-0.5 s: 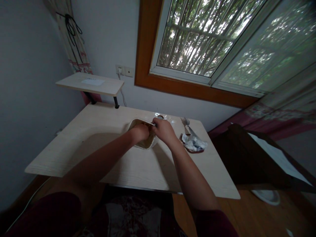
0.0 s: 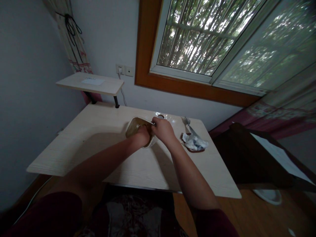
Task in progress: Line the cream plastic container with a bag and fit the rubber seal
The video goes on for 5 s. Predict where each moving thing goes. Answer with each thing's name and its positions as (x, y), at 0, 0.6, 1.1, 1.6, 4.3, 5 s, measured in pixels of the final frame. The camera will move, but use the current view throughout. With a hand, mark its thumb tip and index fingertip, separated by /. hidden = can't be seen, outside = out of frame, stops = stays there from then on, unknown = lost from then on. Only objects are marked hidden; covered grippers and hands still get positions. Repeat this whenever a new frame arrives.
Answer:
cream plastic container lined with a clear bag: (140, 132) (143, 131) (143, 132) (150, 130) (156, 130) (156, 132)
right hand: (154, 126)/(152, 124) (156, 125)/(155, 124) (156, 126)/(155, 124) (161, 120)/(158, 119) (144, 131)/(145, 131) (150, 128)/(150, 129)

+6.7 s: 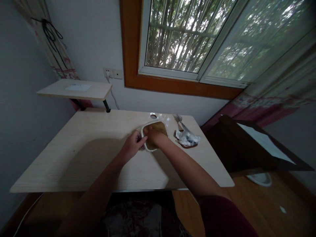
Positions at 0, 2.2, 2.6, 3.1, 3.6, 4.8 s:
cream plastic container lined with a clear bag: (154, 136) (139, 132) (139, 131) (139, 132) (140, 132) (138, 129)
left hand: (146, 137)/(140, 140) (135, 150)/(132, 127) (118, 140)/(117, 125) (127, 137)/(128, 131) (124, 137)/(126, 129) (129, 131)/(125, 134)
right hand: (145, 138)/(144, 132) (141, 148)/(142, 126) (154, 143)/(157, 123) (143, 145)/(152, 118) (142, 146)/(148, 123) (149, 133)/(152, 134)

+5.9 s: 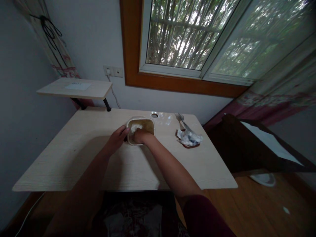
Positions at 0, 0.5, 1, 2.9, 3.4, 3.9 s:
cream plastic container lined with a clear bag: (141, 131) (141, 132) (141, 133) (147, 136) (149, 139) (149, 138)
left hand: (130, 128)/(126, 135) (130, 127)/(128, 134) (130, 130)/(126, 136) (137, 138)/(133, 142) stops

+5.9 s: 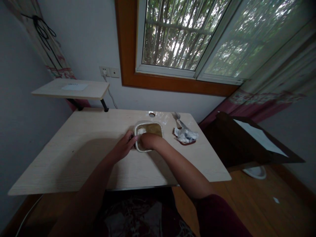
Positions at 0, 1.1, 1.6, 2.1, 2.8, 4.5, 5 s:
cream plastic container lined with a clear bag: (148, 136) (152, 140) (152, 140) (146, 135) (136, 132) (137, 136) (136, 132)
left hand: (137, 137)/(133, 140) (148, 145)/(144, 148) (147, 144)/(141, 148) (138, 137)/(132, 141) (120, 126)/(121, 130) unknown

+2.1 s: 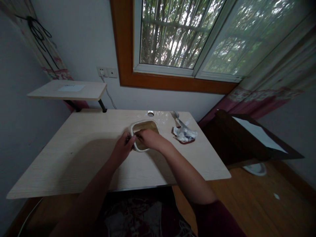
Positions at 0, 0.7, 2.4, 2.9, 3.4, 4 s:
cream plastic container lined with a clear bag: (144, 135) (135, 132) (136, 137) (135, 132) (134, 129) (134, 129)
left hand: (137, 137)/(131, 141) (118, 126)/(120, 130) unknown
right hand: (139, 138)/(136, 139) (139, 145)/(144, 115) (137, 150)/(142, 124) (136, 147)/(138, 125) (170, 130)/(170, 130) (177, 136)/(180, 135)

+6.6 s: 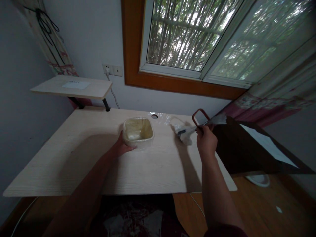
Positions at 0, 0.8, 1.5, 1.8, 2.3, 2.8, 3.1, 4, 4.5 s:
cream plastic container lined with a clear bag: (138, 132) (138, 132) (138, 132) (138, 132) (136, 131) (131, 131) stops
red-brown square rubber seal: (201, 120) (182, 121) (190, 113) (168, 128) (169, 135) (154, 135) stops
knotted grey-white plastic bag: (194, 130) (187, 129) (183, 132) (165, 145) (164, 147) (164, 148) (164, 148) (184, 136) (186, 132)
left hand: (136, 148)/(130, 128) (136, 148)/(130, 128) (136, 148)/(130, 129) (135, 148)/(129, 128) (135, 147)/(128, 126) (130, 147)/(123, 125) stops
right hand: (199, 129)/(198, 127) (188, 133)/(185, 130) (193, 131)/(193, 127) (177, 137)/(174, 134) (174, 143)/(170, 143) (159, 144)/(155, 142) (159, 144)/(159, 143) (189, 138)/(188, 137) (193, 129)/(195, 128)

